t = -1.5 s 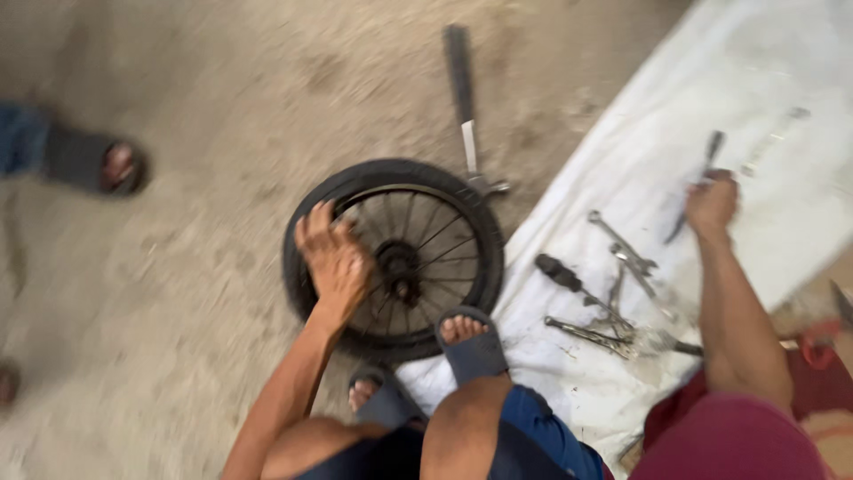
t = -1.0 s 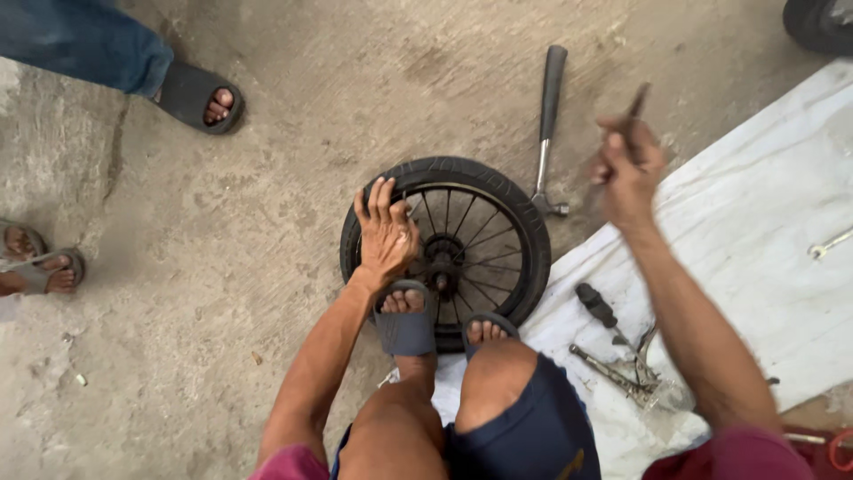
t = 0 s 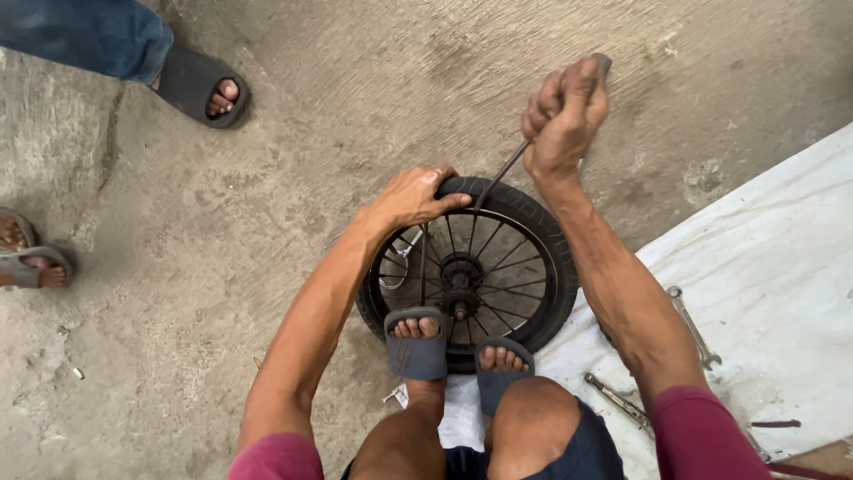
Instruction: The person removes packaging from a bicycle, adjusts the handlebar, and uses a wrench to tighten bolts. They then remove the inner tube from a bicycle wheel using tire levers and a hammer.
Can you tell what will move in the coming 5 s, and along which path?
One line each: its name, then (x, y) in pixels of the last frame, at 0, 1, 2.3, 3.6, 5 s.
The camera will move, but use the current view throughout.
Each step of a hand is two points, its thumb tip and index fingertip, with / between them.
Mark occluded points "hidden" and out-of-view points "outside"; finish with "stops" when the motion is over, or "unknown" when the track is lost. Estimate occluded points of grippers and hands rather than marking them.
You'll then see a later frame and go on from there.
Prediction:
long metal tire lever with loop handle: (520, 151) (488, 251) (583, 201) (556, 170) (613, 241)
left hand: (470, 201)/(454, 184) (467, 193)/(450, 184) (507, 206)/(481, 186) (501, 209)/(476, 192) (528, 221)/(496, 188)
right hand: (591, 67)/(562, 95) (474, 310)/(501, 300) (679, 161)/(654, 191) (619, 85)/(613, 123) (716, 229)/(684, 255)

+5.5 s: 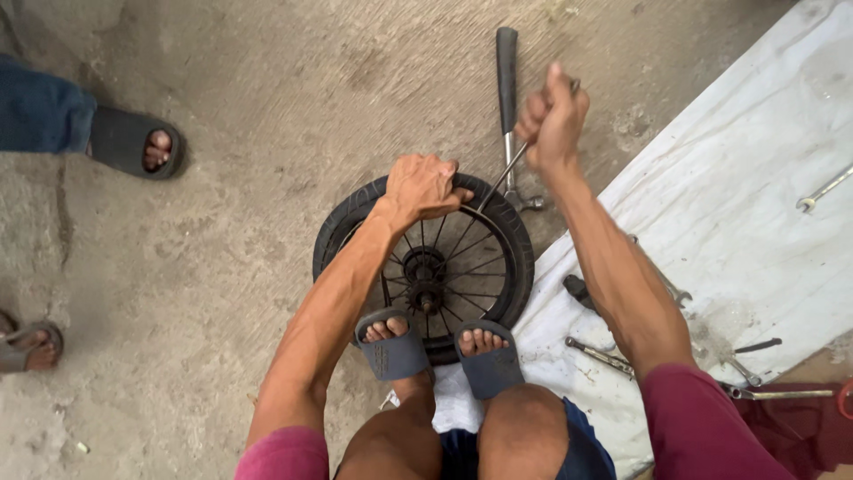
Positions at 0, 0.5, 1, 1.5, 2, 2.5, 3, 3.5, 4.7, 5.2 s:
small spoked bicycle wheel with black tire: (424, 269) (423, 269) (424, 268) (422, 268) (422, 271) (426, 272) (429, 265) (432, 254) (432, 265) (433, 262)
long metal tire lever with loop handle: (520, 155) (469, 276) (574, 243) (573, 214) (569, 216) (476, 286) (542, 236) (475, 179) (426, 226) (359, 183)
left hand: (472, 198)/(435, 189) (477, 201)/(449, 168) (500, 228)/(480, 179) (496, 218)/(467, 201) (495, 220)/(467, 200) (504, 232)/(476, 198) (335, 249)/(311, 237) (358, 206)/(343, 193) (396, 182)/(379, 183) (348, 222)/(337, 219)
right hand: (556, 80)/(553, 120) (451, 336)/(465, 330) (663, 232)/(639, 258) (644, 174)/(622, 204) (653, 178)/(630, 207) (426, 341)/(442, 343) (616, 230)/(605, 247) (538, 103)/(535, 146) (393, 221)/(402, 226) (343, 146)/(371, 178)

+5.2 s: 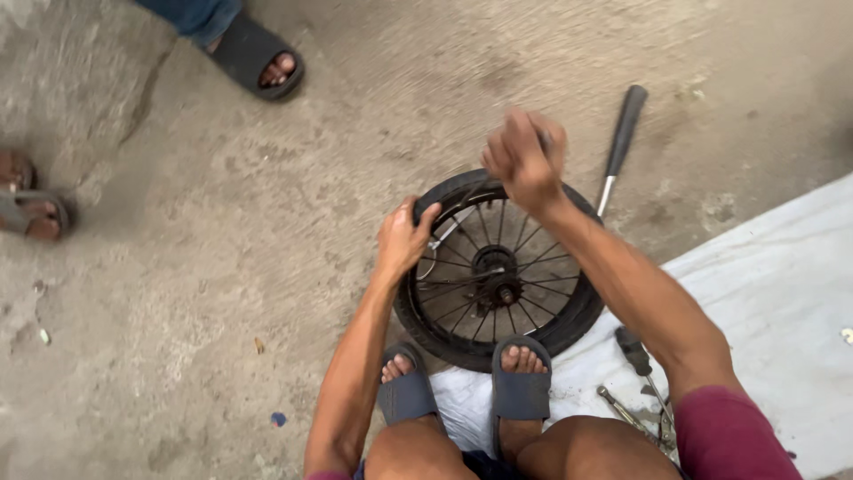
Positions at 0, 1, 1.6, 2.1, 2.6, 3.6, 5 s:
long metal tire lever with loop handle: (513, 163) (566, 282) (497, 126) (456, 263) (540, 143) (503, 293) (478, 322)
left hand: (437, 204)/(420, 199) (403, 237)/(389, 228) (463, 185)/(444, 178) (446, 203)/(426, 186) (455, 180)/(437, 175) (407, 220)/(384, 216) (462, 198)/(435, 180)
right hand: (522, 123)/(522, 162) (543, 271)/(549, 277) (501, 30)/(514, 74) (430, 338)/(444, 328) (604, 74)/(583, 118) (474, 320)/(489, 305) (454, 395)/(471, 385)

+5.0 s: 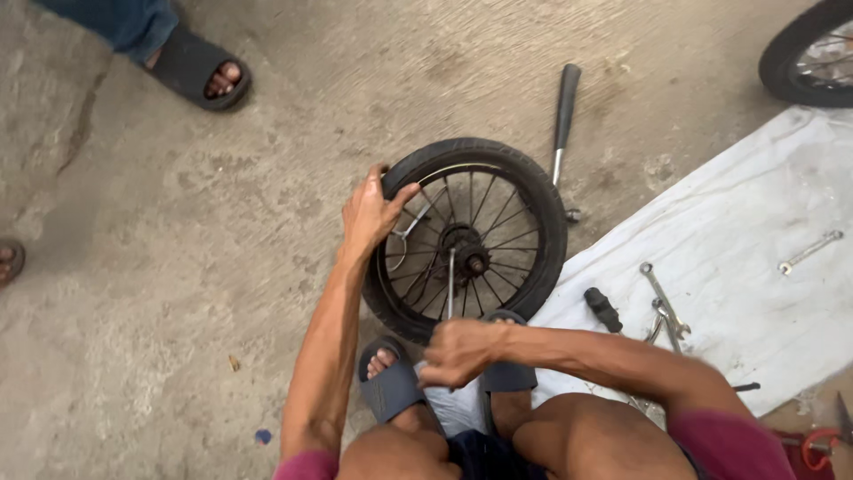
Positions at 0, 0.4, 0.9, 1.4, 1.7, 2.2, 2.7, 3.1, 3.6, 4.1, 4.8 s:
long metal tire lever with loop handle: (450, 304) (504, 127) (475, 111) (439, 223) (418, 287) (387, 137) (417, 275) (467, 330) (496, 128) (457, 130) (622, 221)
left hand: (419, 184)/(391, 171) (451, 152)/(427, 145) (445, 160)/(429, 160) (454, 181)/(450, 153) (451, 178)/(428, 142) (388, 205)/(372, 201) (421, 205)/(401, 178) (380, 235)/(344, 224) (437, 162)/(416, 161) (431, 172)/(417, 167) (361, 195)/(391, 197)
right hand: (436, 378)/(451, 366) (570, 54)/(553, 95) (490, 4)/(495, 47) (392, 292)/(394, 284) (411, 365)/(409, 353) (336, 58)/(364, 88) (406, 338)/(415, 326) (439, 350)/(451, 347) (540, 52)/(526, 94) (445, 68)/(457, 107) (553, 252)/(569, 235)

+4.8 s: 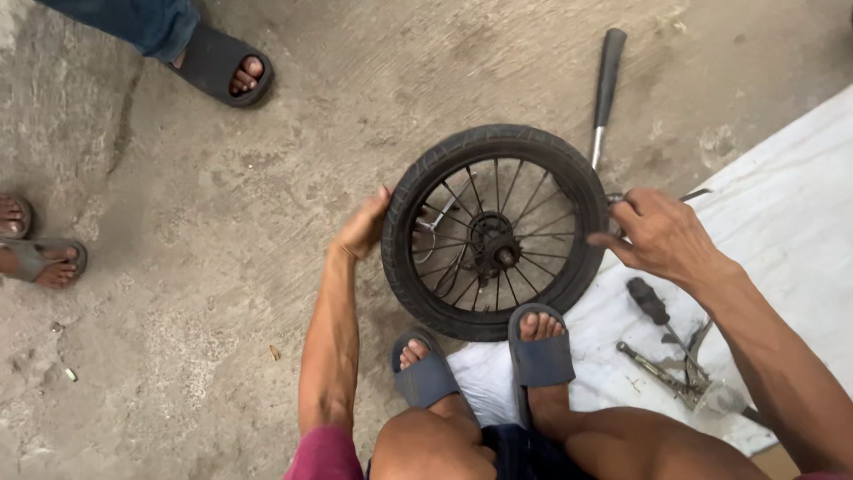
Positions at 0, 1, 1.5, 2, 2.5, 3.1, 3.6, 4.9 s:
small spoked bicycle wheel with black tire: (496, 232) (385, 158) (422, 167) (399, 176) (378, 184) (394, 180) (407, 181) (368, 197)
long metal tire lever with loop handle: (673, 203) (688, 227) stops
dark metal tire lever with loop handle: (454, 269) (473, 256) (583, 239) stops
left hand: (387, 187)/(418, 185) (324, 153)/(362, 162) (378, 168)/(402, 177) (337, 183)/(351, 178) (299, 203)/(328, 203) (325, 198)/(364, 203) (350, 197)/(380, 221) (296, 223)/(322, 221)
right hand: (593, 241)/(611, 222) (478, 260)/(472, 251) (430, 277)/(435, 212) (379, 283)/(392, 229) (363, 307)/(357, 285) (397, 301)/(385, 271) (433, 300)/(412, 264) (366, 307)/(345, 268)

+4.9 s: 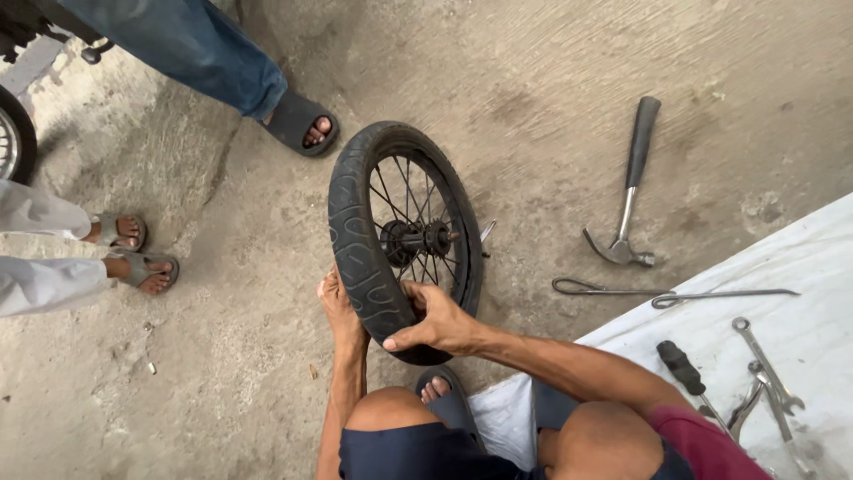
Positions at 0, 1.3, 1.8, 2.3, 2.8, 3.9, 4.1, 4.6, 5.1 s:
small spoked bicycle wheel with black tire: (405, 243) (440, 248) (414, 286) (402, 259) (409, 291) (387, 300) (392, 306) (380, 264) (382, 238)
black rubber inner tube: hidden (537, 284) (512, 289) (484, 218) (575, 221) (486, 228) (498, 224) (474, 229) (486, 232)
left hand: (342, 260)/(365, 260) (385, 268)/(388, 284) (368, 246)/(386, 245) (360, 258)/(379, 262) (353, 325)/(360, 322) (324, 281)/(342, 286) (325, 292)/(353, 297) (337, 292)/(356, 291) (360, 324)/(368, 308)
right hand: (392, 341)/(378, 304) (489, 170)/(512, 146) (470, 220)/(460, 211) (444, 219)/(449, 219) (608, 167)/(600, 127) (466, 269)/(464, 265) (503, 260)/(489, 235) (417, 280)/(425, 277) (366, 346)/(382, 260)

